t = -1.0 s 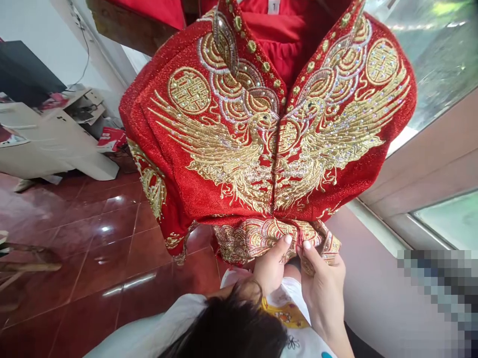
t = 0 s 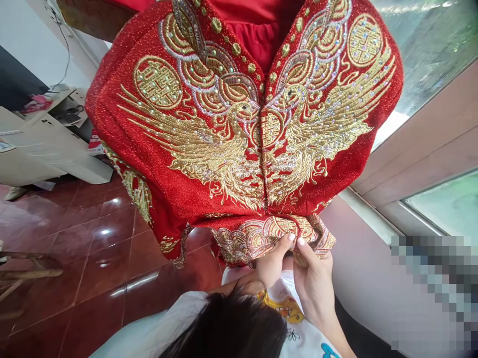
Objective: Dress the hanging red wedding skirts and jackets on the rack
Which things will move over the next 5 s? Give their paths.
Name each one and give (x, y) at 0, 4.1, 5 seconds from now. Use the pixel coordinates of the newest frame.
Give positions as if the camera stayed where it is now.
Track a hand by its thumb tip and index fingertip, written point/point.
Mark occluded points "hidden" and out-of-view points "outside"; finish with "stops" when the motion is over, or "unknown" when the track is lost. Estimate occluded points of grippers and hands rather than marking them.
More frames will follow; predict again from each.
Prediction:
red jacket with gold phoenix embroidery: (258, 139) (246, 148) (253, 141)
right hand: (299, 236)/(307, 218) (284, 238)/(280, 244) (281, 240)/(276, 239)

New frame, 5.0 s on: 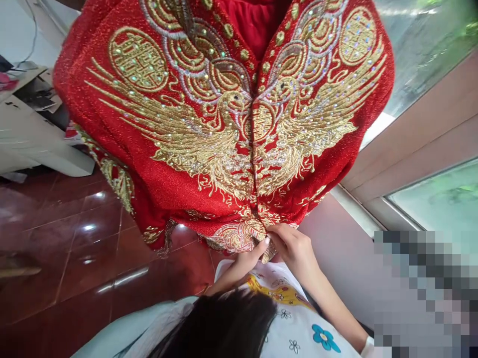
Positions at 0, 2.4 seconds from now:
left hand: (265, 238)/(262, 228) (260, 232)/(256, 247)

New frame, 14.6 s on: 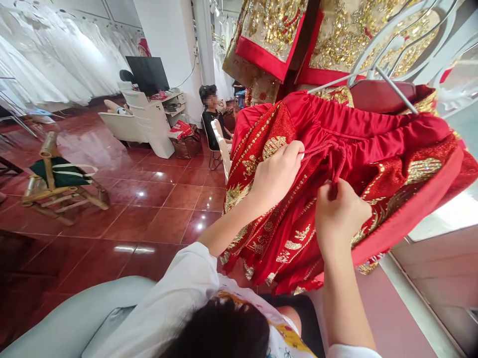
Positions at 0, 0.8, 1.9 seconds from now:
red drawstring skirt with gold embroidery: (321, 184) (325, 177) (331, 184)
left hand: (301, 155)/(303, 154) (302, 192)/(295, 197) (317, 218)/(305, 197)
right hand: (330, 181)/(324, 189) (340, 186)/(338, 189) unknown

